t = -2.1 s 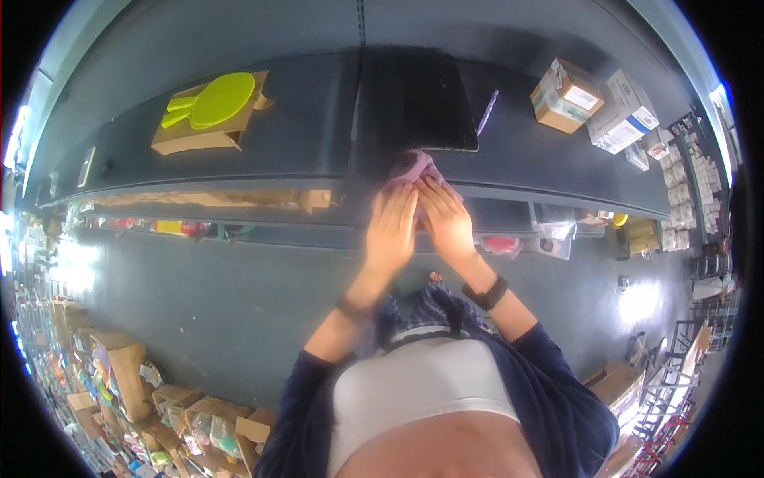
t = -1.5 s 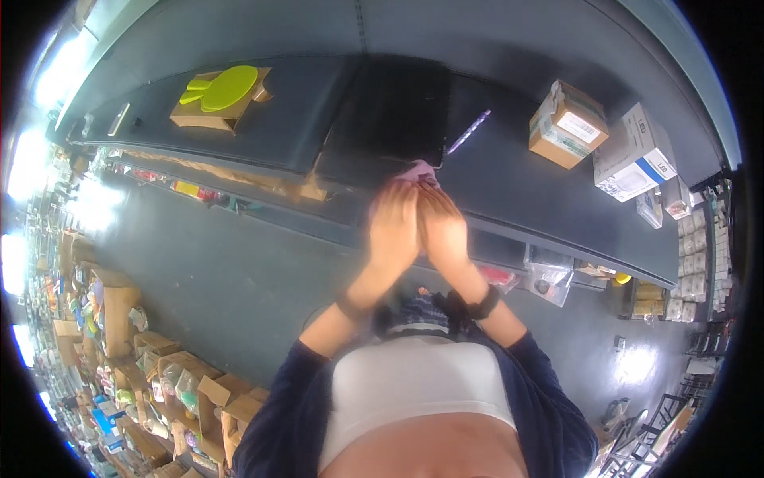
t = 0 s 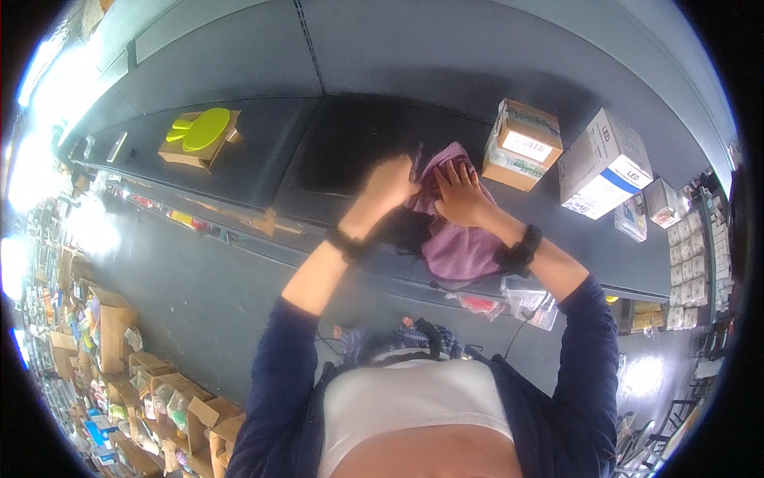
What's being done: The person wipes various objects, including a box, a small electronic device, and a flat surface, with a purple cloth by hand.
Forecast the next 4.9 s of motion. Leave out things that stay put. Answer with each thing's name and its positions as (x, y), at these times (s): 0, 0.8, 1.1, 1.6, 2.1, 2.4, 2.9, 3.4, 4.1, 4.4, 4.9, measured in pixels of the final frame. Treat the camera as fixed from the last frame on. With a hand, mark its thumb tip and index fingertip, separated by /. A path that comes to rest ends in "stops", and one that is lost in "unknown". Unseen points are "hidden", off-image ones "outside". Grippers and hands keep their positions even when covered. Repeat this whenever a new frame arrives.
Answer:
purple cloth: (454, 221) (441, 238) (438, 172) (427, 233) (428, 170) (419, 239) (424, 230) (430, 254) (361, 246) (276, 264) (218, 253)
purple patterned pen: (417, 160) (338, 142) stops
left hand: (414, 180)/(408, 173) (387, 204)/(382, 166) (378, 204)/(387, 181) (355, 191)/(366, 189) (360, 189)/(366, 180) (370, 200)/(388, 182) (383, 202)/(391, 193) (406, 263)/(404, 236) (345, 260)/(332, 241) (266, 254)/(265, 242) (216, 271)/(223, 261)
right hand: (436, 200)/(440, 166) (418, 235)/(406, 203) (431, 184)/(424, 155) (424, 234)/(412, 203) (408, 149)/(416, 131) (397, 232)/(387, 202) (416, 228)/(407, 200) (423, 278)/(414, 251) (367, 275)/(352, 249) (291, 276)/(276, 250) (251, 269)/(241, 250)

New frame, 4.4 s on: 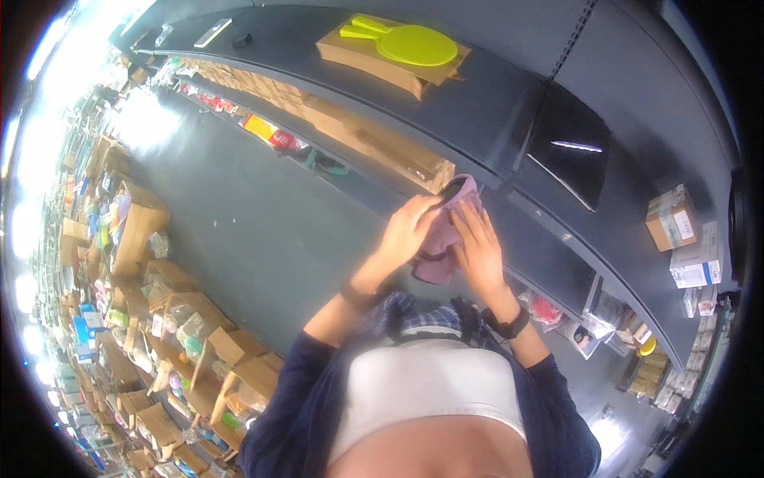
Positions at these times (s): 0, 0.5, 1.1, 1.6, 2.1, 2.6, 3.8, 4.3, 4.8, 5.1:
purple cloth: (444, 229) (372, 194) (378, 109) (352, 100) (326, 96) (312, 66) (285, 109) (335, 69) (363, 36) (301, 41)
small black electronic device: (242, 41) (242, 41) (242, 41) (242, 41) (242, 41) (252, 47) (254, 59) (241, 44) (220, 33) (220, 33)
left hand: (436, 215)/(436, 201) (380, 219)/(391, 209) (360, 121)/(363, 98) (336, 111)/(340, 88) (288, 77)/(289, 55) (279, 69)/(279, 45) (277, 104)/(282, 89) (262, 60)/(264, 53) (256, 52)/(264, 40) (278, 68)/(282, 47)
right hand: (455, 247)/(454, 215) (407, 225)/(401, 199) (362, 131)/(367, 104) (338, 123)/(342, 97) (328, 106)/(335, 93) (308, 73)/(321, 65) (290, 100)/(297, 85) (342, 51)/(358, 38) (334, 35)/(349, 26) (280, 49)/(286, 44)

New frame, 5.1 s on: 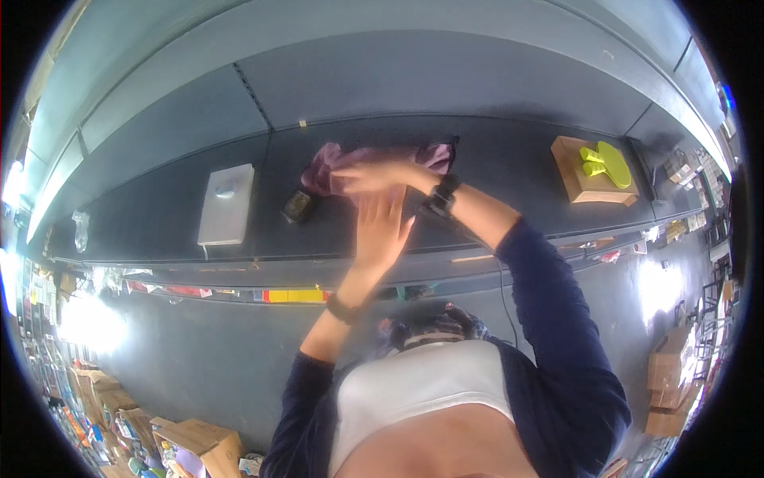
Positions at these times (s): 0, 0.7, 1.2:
purple cloth: (372, 165) (356, 138) (418, 138)
left hand: (412, 221)/(400, 188) (392, 202)/(363, 170) (450, 216)/(435, 182)
right hand: (345, 188)/(341, 177) (321, 154)/(316, 128) (404, 144)/(401, 134)

